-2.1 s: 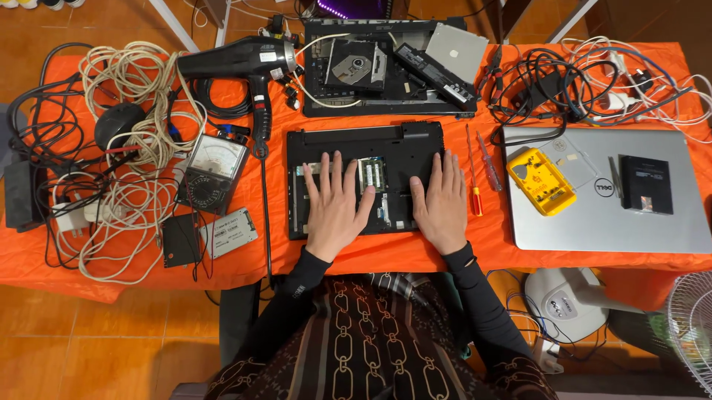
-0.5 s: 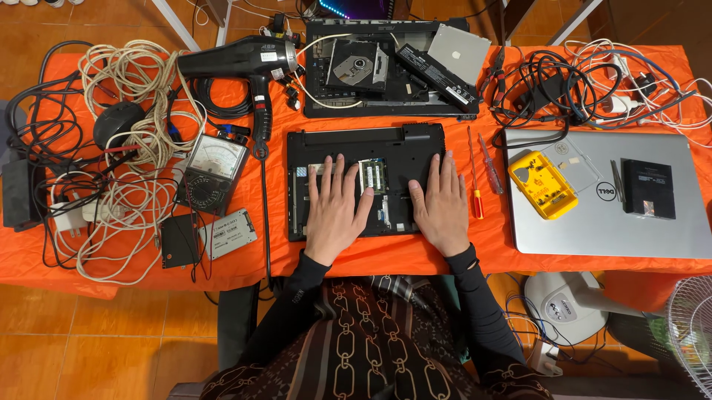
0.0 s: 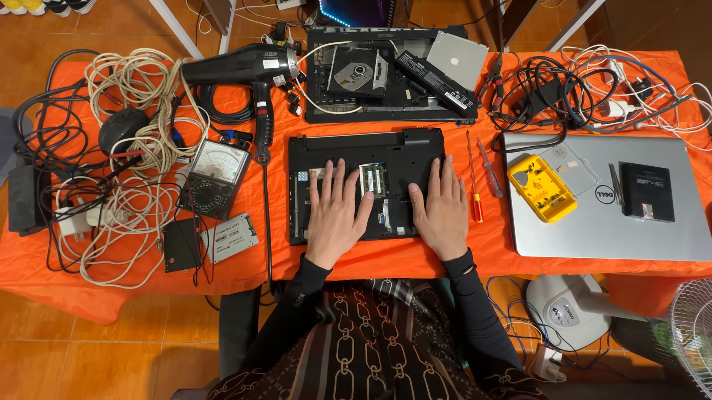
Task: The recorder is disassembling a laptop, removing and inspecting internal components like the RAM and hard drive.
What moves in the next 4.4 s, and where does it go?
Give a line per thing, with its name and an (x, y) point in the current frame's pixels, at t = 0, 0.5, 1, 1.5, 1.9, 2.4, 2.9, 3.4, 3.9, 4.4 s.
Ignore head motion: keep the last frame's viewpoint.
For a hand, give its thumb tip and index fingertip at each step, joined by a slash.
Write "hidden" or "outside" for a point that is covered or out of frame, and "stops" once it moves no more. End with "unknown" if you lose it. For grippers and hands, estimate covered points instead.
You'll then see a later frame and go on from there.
silver SSD with white label: (230, 238) (230, 238) (230, 238) (230, 238) (230, 238) (230, 238) (230, 238) (230, 238) (230, 238) (241, 227)
left hand: (369, 196)/(352, 171) (368, 195)/(353, 172) (369, 196)/(353, 172) (367, 191)/(337, 156) (311, 186)/(294, 166) (300, 186)/(290, 166) (309, 178)/(299, 153) (321, 173)/(311, 155) (313, 181)/(276, 152) (256, 244)/(246, 191)
right hand: (412, 187)/(439, 160) (412, 187)/(439, 159) (411, 187)/(440, 160) (422, 183)/(441, 160) (430, 175)/(435, 158) (430, 171)/(436, 153) (427, 164)/(433, 141) (417, 168)/(420, 142) (433, 160)/(440, 139) (448, 167)/(452, 150)

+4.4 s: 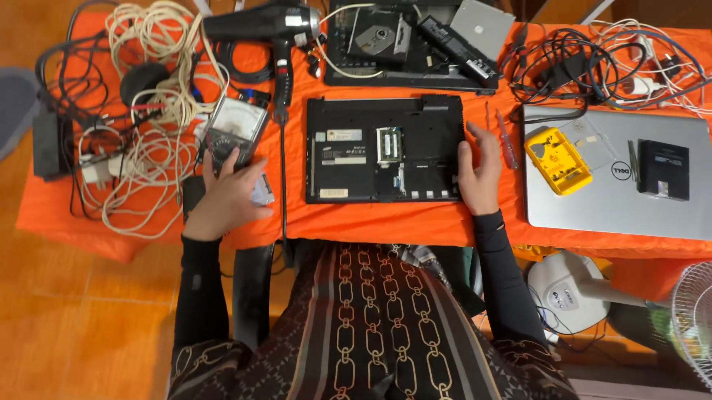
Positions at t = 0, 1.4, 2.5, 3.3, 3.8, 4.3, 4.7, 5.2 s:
silver SSD with white label: (260, 191) (17, 229) (79, 158) (125, 148) (274, 146) (316, 175) (317, 178) (311, 181)
black metal drive caddy: (192, 193) (192, 193) (207, 199) (251, 203) (365, 164) (365, 167) (344, 162) (336, 166)
left hand: (272, 212)/(264, 159) outside (61, 161)/(45, 159) (109, 139)/(90, 131) (281, 129)/(272, 104) (341, 161)/(349, 162) (334, 161)/(337, 161) (335, 163)/(337, 164)
right hand: (466, 144)/(471, 127) (267, 217)/(259, 209) (221, 237)/(214, 204) (257, 202)/(254, 169) (390, 135)/(384, 116) (394, 139)/(391, 123) (330, 205)/(361, 129) (326, 208)/(351, 134)

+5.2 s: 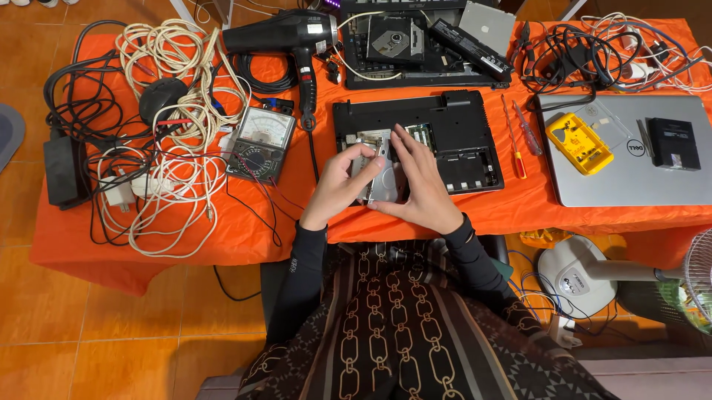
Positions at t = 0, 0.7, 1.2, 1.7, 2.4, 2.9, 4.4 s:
silver SSD with white label: (373, 178) (360, 154) (367, 153) (364, 148) (348, 131) (349, 134) (382, 164)
black metal drive caddy: (380, 164) (398, 159) (414, 155) (421, 147) (409, 145) (397, 153) (387, 169)
left hand: (380, 162)/(378, 163) (357, 143)/(348, 117) (363, 149)/(354, 121) (356, 142)/(352, 117) (331, 132)/(336, 117) (330, 133)/(340, 117) (353, 143)/(390, 124)
right hand: (371, 208)/(395, 131) (381, 196)/(412, 125) (420, 162)/(407, 129) (434, 148)/(417, 134) (438, 144)/(418, 121) (429, 148)/(397, 140) (382, 186)/(422, 127)

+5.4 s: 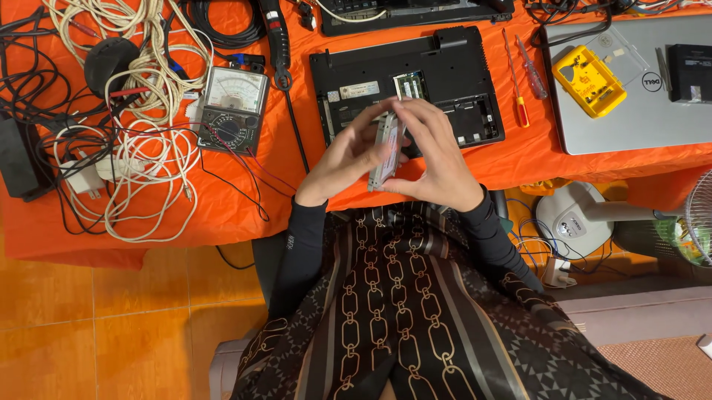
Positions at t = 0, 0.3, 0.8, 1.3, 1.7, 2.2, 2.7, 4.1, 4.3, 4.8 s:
silver SSD with white label: (387, 150) (377, 147) (374, 134) (374, 130) (373, 130) (372, 131) (369, 132) (364, 133) (373, 151) (378, 156)
black metal drive caddy: (379, 153) (369, 149) (362, 137) (361, 133) (360, 133) (361, 134) (357, 135) hidden hidden (375, 159)
left hand: (386, 152)/(393, 103) (382, 141)/(387, 99) (371, 126)/(380, 92) (371, 123)/(378, 89) (371, 122)/(377, 88) (372, 124)/(377, 88) (368, 128)/(373, 92) (345, 137)/(356, 108) (355, 145)/(381, 125) (384, 152)/(391, 118)
right hand: (376, 190)/(394, 106) (396, 204)/(401, 142) outside outside outside/(588, 382) outside (565, 256)/(535, 301) (419, 134)/(417, 121) (373, 188)/(393, 106) (376, 185)/(389, 114)

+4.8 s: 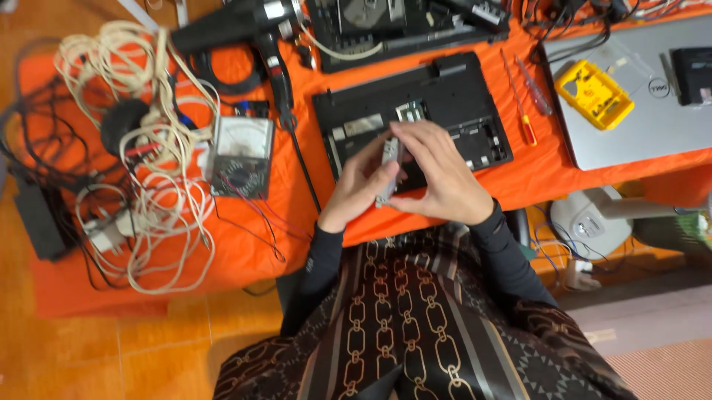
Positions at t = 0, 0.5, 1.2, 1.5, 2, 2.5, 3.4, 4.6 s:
silver SSD with white label: (388, 170) (389, 170) (387, 175) (386, 178) (385, 178) (384, 179) (381, 186) (385, 186)
black metal drive caddy: (385, 173) (386, 174) (383, 177) (383, 180) (382, 181) (380, 182) (379, 188) (373, 186)
left hand: (394, 165)/(396, 129) (395, 164)/(399, 131) (393, 172)/(397, 137) (394, 175)/(397, 141) (394, 173)/(398, 142) (393, 172)/(398, 139) (381, 178)/(392, 144) (365, 176)/(392, 148)
right hand: (389, 200)/(396, 128) (390, 203)/(391, 134) (389, 207)/(390, 139) (389, 210)/(387, 140) (388, 211)/(384, 139) (386, 212)/(384, 141) (380, 218)/(381, 149) (384, 214)/(393, 150)

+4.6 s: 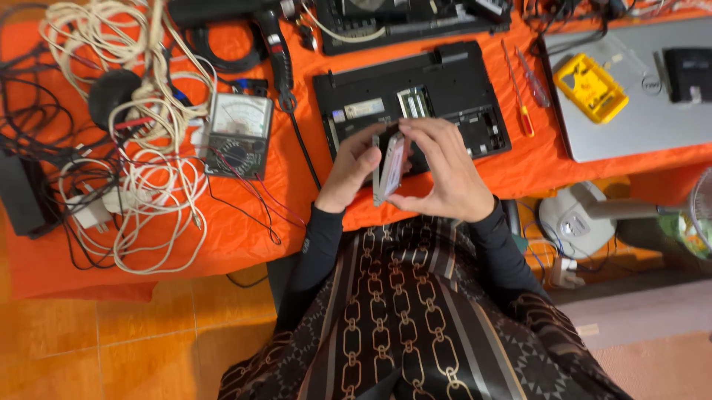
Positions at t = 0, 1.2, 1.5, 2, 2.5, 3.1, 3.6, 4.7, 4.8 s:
silver SSD with white label: (393, 166) (396, 132) (402, 137) (406, 130) (433, 111) (431, 134) (436, 129) (410, 157) (406, 154)
black metal drive caddy: (379, 167) (377, 132) (383, 134) (382, 129) (386, 149) (391, 176) (389, 169) (393, 194) (390, 190)
left hand: (373, 154)/(400, 130) (399, 164)/(385, 110) (404, 168)/(394, 114) (401, 164)/(392, 113) (364, 134)/(406, 130) (379, 143)/(417, 154) (375, 138)/(416, 139) (392, 159)/(418, 165) (387, 158)/(416, 155)
right hand: (389, 196)/(404, 127) (393, 178)/(404, 113) (398, 176)/(402, 126) (402, 163)/(420, 111) (441, 135)/(470, 88) (456, 129)/(459, 100) (461, 124)/(464, 97) (421, 148)/(420, 120) (409, 163)/(418, 115)

